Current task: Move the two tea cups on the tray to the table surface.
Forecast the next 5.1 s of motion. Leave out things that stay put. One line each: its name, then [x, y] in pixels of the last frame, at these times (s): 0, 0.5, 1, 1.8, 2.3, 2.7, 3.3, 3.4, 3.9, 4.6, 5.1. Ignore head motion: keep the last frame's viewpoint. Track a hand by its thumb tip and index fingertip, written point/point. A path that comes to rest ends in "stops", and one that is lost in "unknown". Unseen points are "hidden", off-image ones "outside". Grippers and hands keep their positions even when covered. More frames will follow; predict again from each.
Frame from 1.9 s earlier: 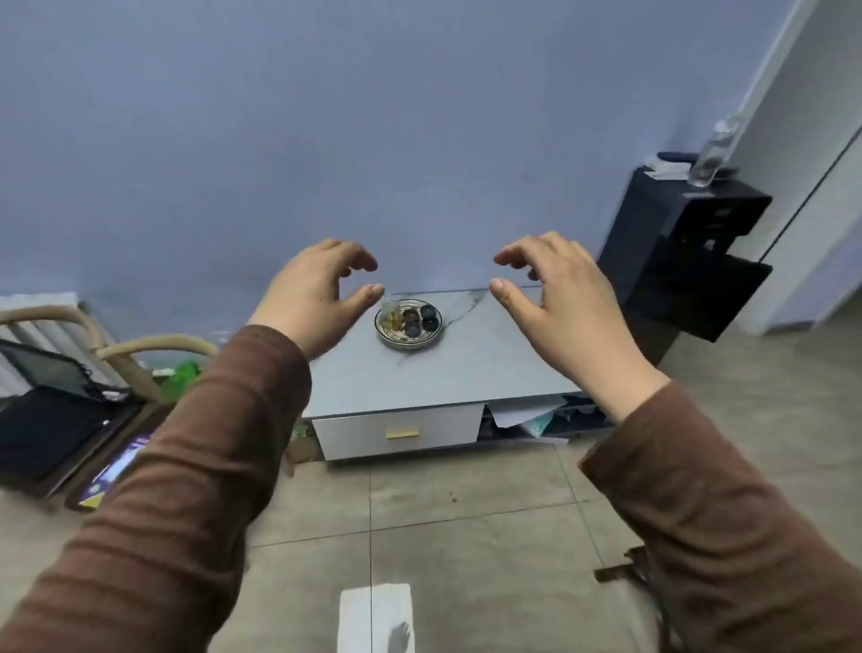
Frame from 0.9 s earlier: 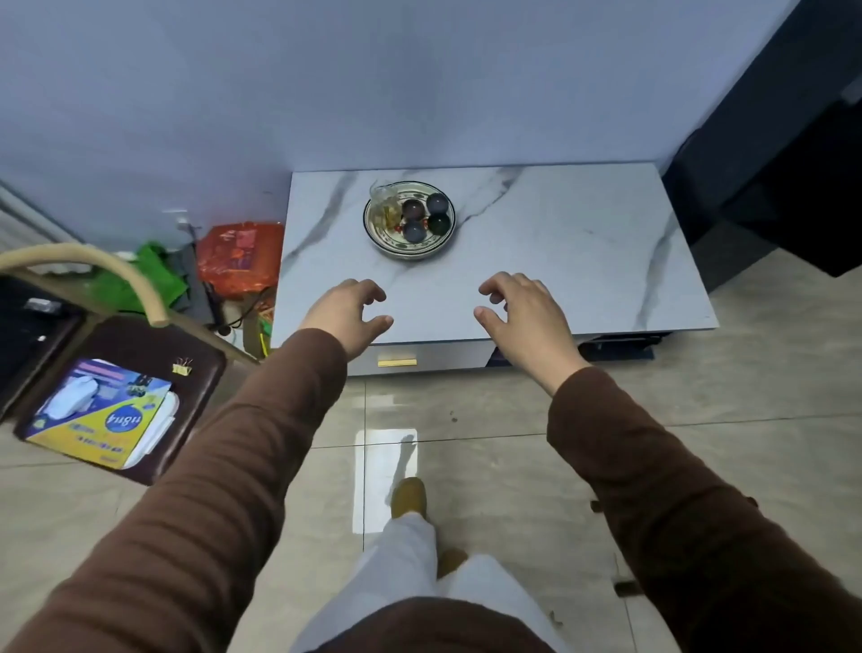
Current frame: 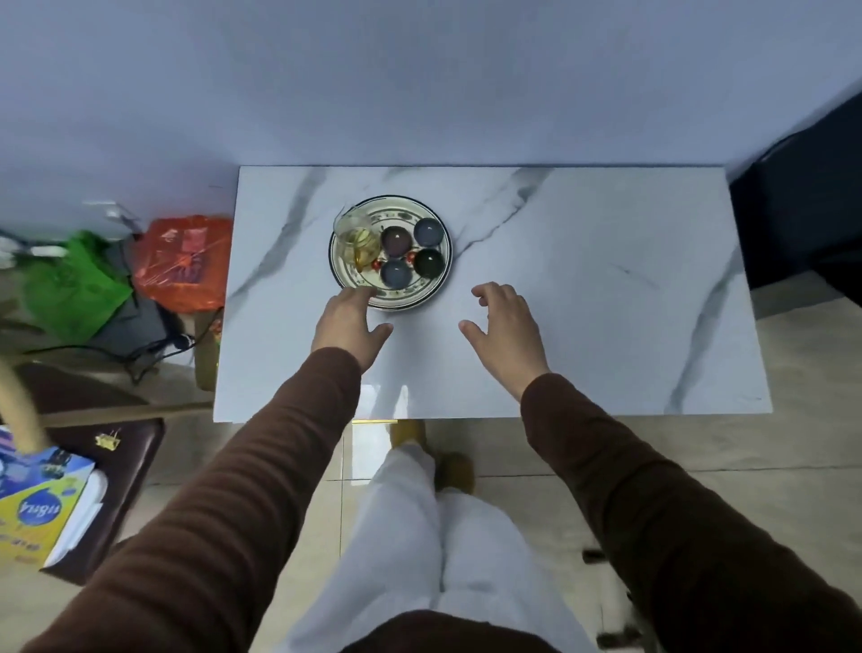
gray-blue tea cup: [396, 275] [396, 275] [398, 274] [460, 283] [595, 345] [616, 326] [652, 284] [647, 278] [632, 272] stops
dark green tea cup: [428, 264] [428, 264] [427, 263] [507, 285] [650, 356] [678, 328] [706, 283] [699, 277] [674, 270] stops
left hand: [387, 325]/[372, 291] [400, 298]/[382, 269] [412, 285]/[383, 259] [468, 298]/[453, 267] [604, 365]/[593, 332] [624, 344]/[613, 313] [658, 301]/[648, 273] [652, 294]/[643, 267] [634, 287]/[628, 259] [632, 289]/[623, 254] [576, 324]/[568, 295]
right hand: [466, 321]/[477, 294] [438, 284]/[449, 261] [423, 278]/[436, 249] [491, 293]/[515, 275] [637, 365]/[660, 347] [663, 336]/[686, 320] [696, 293]/[710, 276] [690, 288]/[704, 269] [666, 281]/[680, 260] [673, 284]/[691, 255] [630, 320]/[633, 300]

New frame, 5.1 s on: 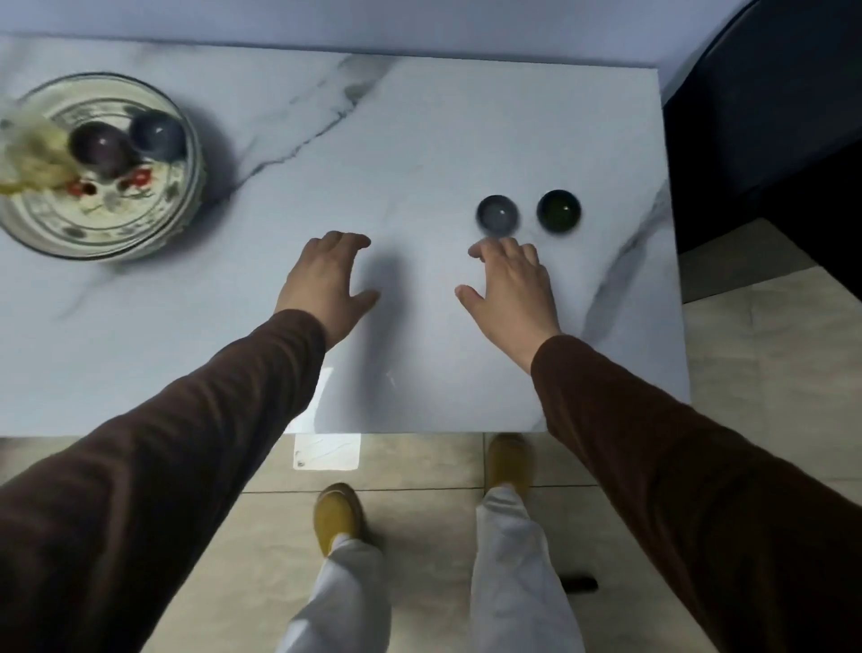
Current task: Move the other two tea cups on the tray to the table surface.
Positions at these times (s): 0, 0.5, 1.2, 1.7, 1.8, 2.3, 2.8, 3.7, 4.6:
purple-brown tea cup: [100, 147] [100, 147] [100, 147] [100, 147] [100, 147] [115, 145] [117, 149] [278, 301] [485, 283]
blue tea cup: [158, 136] [158, 136] [158, 136] [161, 135] [159, 134] [177, 128] [194, 144] [367, 328] [559, 288]
left hand: [374, 288]/[365, 240] [193, 274]/[173, 230] [121, 181]/[63, 145] [131, 170]/[67, 138] [133, 170]/[69, 141] [144, 150]/[79, 143] [140, 151]/[82, 146] [299, 327]/[270, 284] [500, 306]/[472, 265]
right hand: [462, 283]/[473, 252] [281, 269]/[296, 238] [148, 157]/[172, 112] [149, 160]/[161, 106] [142, 155]/[163, 108] [143, 145]/[182, 107] [157, 160]/[197, 124] [329, 348]/[374, 306] [537, 300]/[568, 269]

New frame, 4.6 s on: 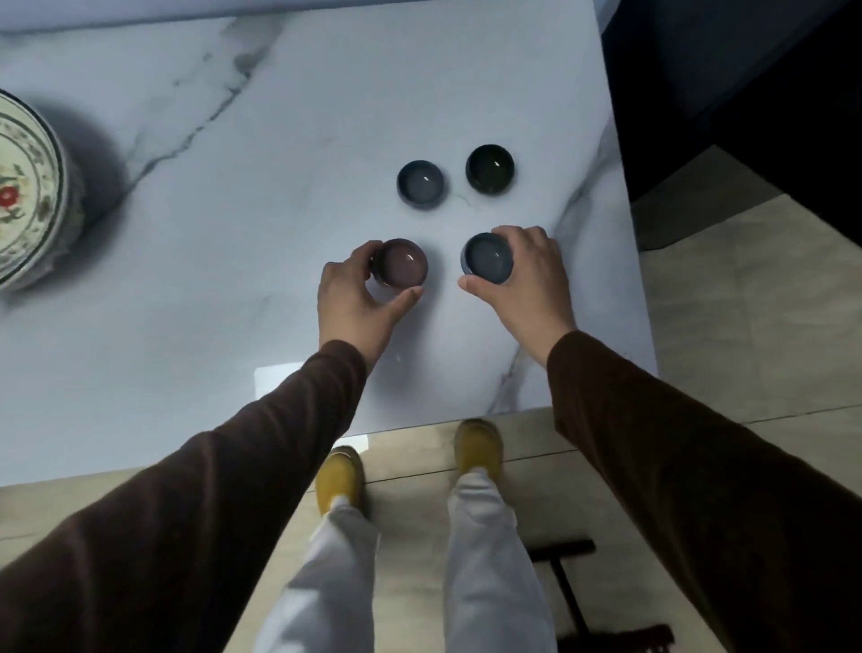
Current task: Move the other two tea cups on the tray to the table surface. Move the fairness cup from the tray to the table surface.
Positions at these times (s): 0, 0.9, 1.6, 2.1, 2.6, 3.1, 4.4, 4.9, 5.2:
purple-brown tea cup: [400, 265] [424, 264] stops
blue tea cup: [488, 259] [498, 245] stops
glass fairness cup with amber handle: outside outside outside outside outside outside outside [248, 347] [348, 335]
left hand: [418, 289]/[384, 246] [442, 284]/[404, 245] [310, 331]/[284, 291] [61, 403]/[42, 362] outside outside outside [166, 395]/[167, 348] [267, 382]/[268, 338]
right hand: [460, 277]/[494, 236] [477, 268]/[506, 224] [388, 294]/[394, 254] [135, 374]/[150, 339] outside outside outside [248, 412]/[234, 431] [360, 392]/[337, 417]

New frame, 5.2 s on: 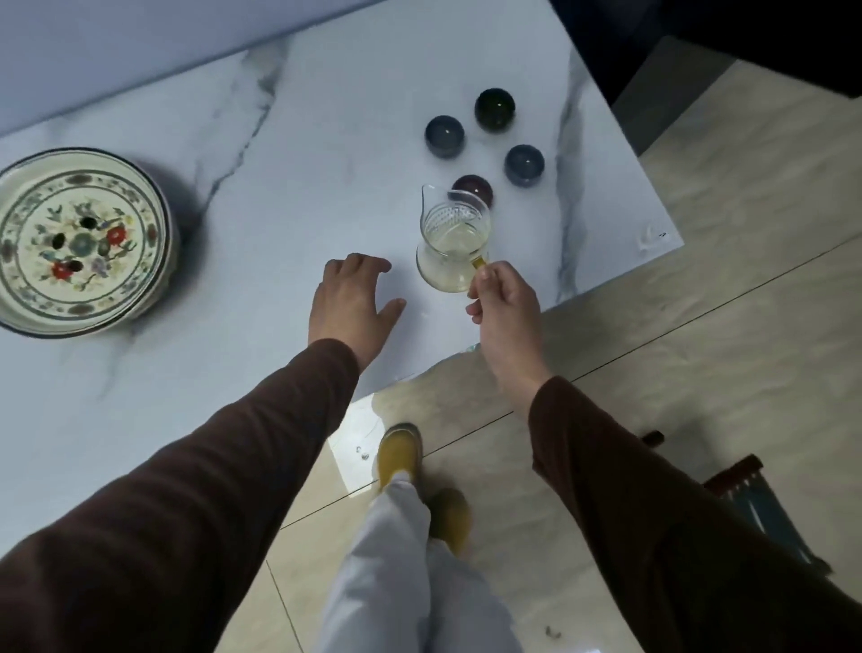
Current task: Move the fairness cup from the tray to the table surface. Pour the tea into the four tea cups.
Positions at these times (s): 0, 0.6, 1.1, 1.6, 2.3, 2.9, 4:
glass fairness cup with amber handle: [454, 238] [542, 156] [546, 93] [526, 63] [499, 91] [499, 88] [493, 66]
left hand: [399, 299]/[385, 269] [490, 215]/[471, 188] [488, 157]/[467, 133] [475, 148]/[447, 123] [459, 149]/[422, 114] [457, 155]/[422, 120] [457, 152]/[429, 129]
right hand: [486, 266]/[473, 293] [586, 169]/[581, 193] [596, 85]/[591, 118] [575, 34]/[585, 64] [528, 54]/[546, 81] [515, 52]/[534, 71] [484, 42]/[512, 47]

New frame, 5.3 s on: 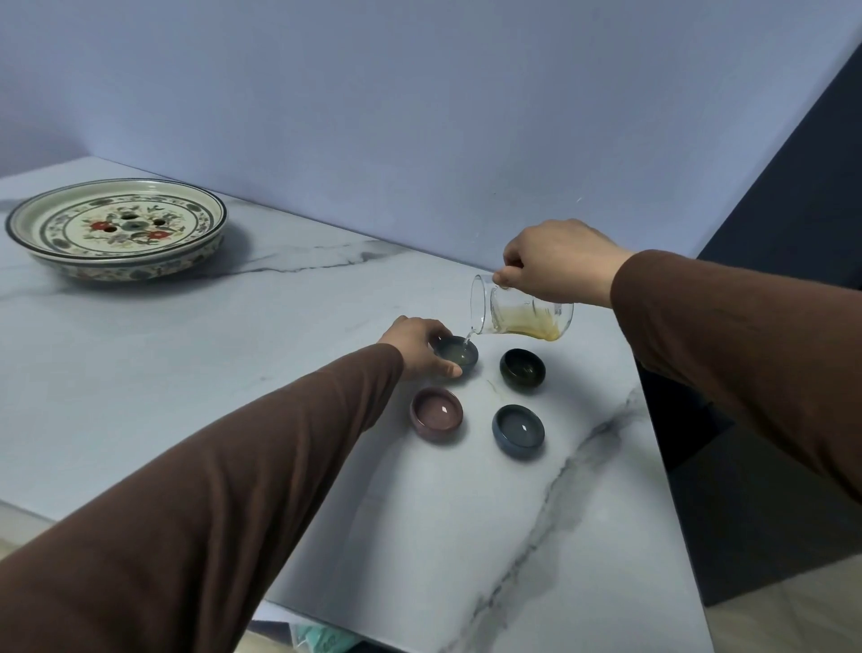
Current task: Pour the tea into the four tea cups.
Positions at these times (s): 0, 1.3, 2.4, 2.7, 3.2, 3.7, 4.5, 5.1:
glass fairness cup with amber handle: [523, 307] [521, 383] [505, 377] [508, 369] [504, 366] [532, 384] [612, 339] [597, 337]
left hand: [460, 369]/[450, 337] [441, 428]/[422, 374] [445, 436]/[431, 386] [445, 435]/[431, 387] [446, 435]/[431, 387] [446, 436]/[425, 378] [535, 385]/[518, 339] [532, 384]/[520, 351]
right hand: [496, 267]/[527, 281] [526, 335]/[553, 366] [477, 339]/[515, 347] [480, 327]/[528, 336] [471, 323]/[522, 334] [545, 331]/[567, 372] [611, 299]/[622, 318] [575, 303]/[604, 312]

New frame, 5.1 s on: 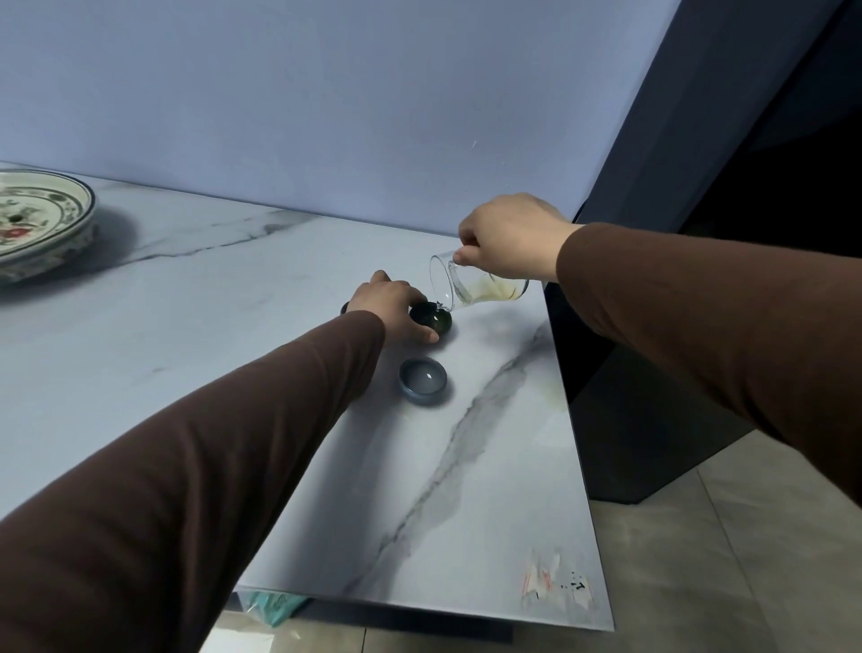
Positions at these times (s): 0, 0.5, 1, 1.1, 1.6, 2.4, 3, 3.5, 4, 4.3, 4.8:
glass fairness cup with amber handle: [480, 280] [471, 269] [469, 264] [469, 264] [490, 288] [482, 343] [450, 354] [439, 348] stops
left hand: [437, 334]/[427, 304] [437, 334]/[425, 306] [437, 334]/[426, 305] [437, 334]/[425, 306] [437, 334]/[425, 306] [433, 403]/[413, 359] [437, 407]/[417, 367] stops
right hand: [455, 250]/[482, 255] [445, 242]/[473, 245] [441, 234]/[472, 236] [440, 234]/[472, 236] [490, 251]/[504, 272] [474, 307]/[501, 322] [438, 328]/[466, 329] [427, 348]/[438, 337] [436, 358]/[449, 352] stops

